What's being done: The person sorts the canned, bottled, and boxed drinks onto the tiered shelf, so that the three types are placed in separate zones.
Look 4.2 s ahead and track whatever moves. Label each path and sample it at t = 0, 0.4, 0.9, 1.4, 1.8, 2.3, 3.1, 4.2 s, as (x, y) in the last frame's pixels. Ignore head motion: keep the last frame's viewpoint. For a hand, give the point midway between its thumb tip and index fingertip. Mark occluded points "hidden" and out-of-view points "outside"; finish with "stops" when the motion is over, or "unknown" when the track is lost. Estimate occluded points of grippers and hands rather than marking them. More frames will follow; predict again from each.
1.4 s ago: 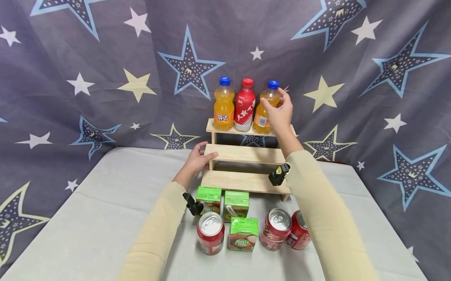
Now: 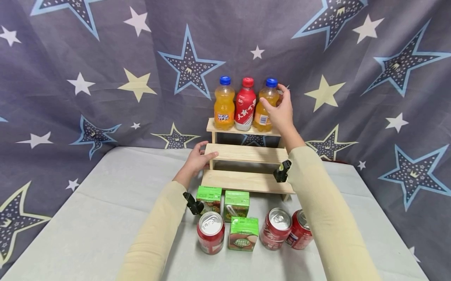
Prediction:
right hand: (265, 92) (264, 93) (266, 96) (274, 97) (279, 105) (279, 121) (286, 149) (298, 209)

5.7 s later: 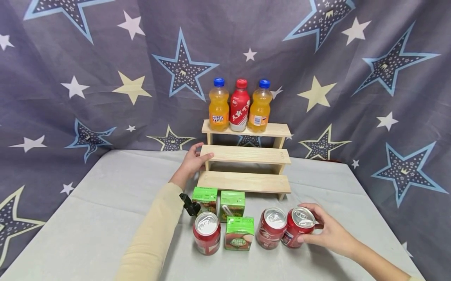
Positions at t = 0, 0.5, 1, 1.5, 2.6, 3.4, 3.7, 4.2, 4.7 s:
red soda can: (298, 227) (298, 227) (298, 228) (302, 223) (297, 199) (286, 186) (280, 183) (273, 173) (265, 164)
right hand: (293, 220) (291, 219) (292, 219) (296, 215) (293, 191) (282, 178) (276, 174) (269, 163) (261, 155)

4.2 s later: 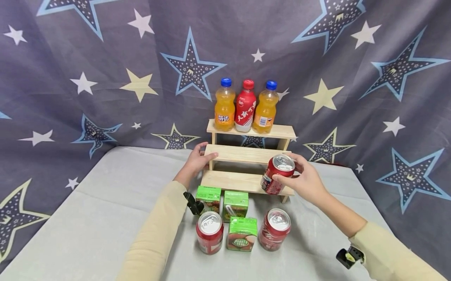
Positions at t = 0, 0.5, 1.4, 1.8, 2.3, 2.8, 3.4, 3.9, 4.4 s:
red soda can: (278, 174) (270, 165) (254, 151) (245, 147) (238, 142) (234, 140) (230, 138) stops
right hand: (274, 165) (266, 156) (248, 141) (240, 137) (233, 132) (228, 130) (224, 127) stops

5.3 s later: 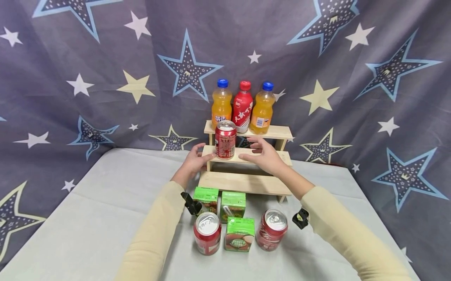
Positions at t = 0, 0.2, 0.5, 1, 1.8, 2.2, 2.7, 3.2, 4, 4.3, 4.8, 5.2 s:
red soda can: (272, 230) (272, 230) (272, 230) (272, 230) (272, 230) (272, 230) (272, 230) (272, 230) (275, 226) (277, 216) (279, 205) (280, 196)
right hand: (239, 147) (243, 152) (249, 160) (254, 175) (266, 199) (270, 214) (268, 222) (266, 222) (269, 216) (272, 209) (274, 197) (275, 190)

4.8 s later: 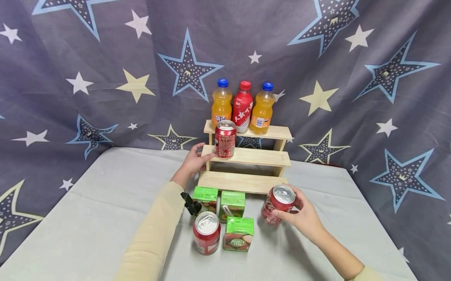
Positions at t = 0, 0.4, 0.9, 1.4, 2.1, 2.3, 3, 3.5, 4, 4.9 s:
red soda can: (278, 205) (279, 196) (275, 186) (270, 175) (265, 167) (264, 163) (258, 153) (254, 144) (249, 142) (247, 141)
right hand: (274, 197) (274, 189) (270, 179) (265, 167) (259, 158) (259, 154) (253, 144) (250, 135) (246, 132) (242, 131)

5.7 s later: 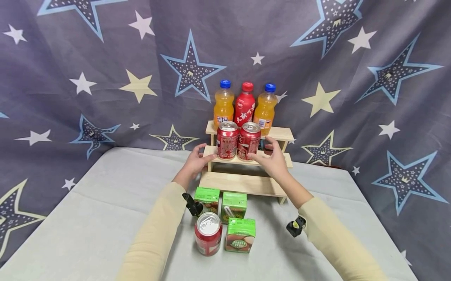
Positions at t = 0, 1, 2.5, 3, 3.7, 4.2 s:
red soda can: (209, 234) (209, 234) (209, 234) (209, 234) (214, 223) (223, 211)
right hand: (253, 144) (230, 189) (201, 229) (200, 229) (209, 211) (220, 199)

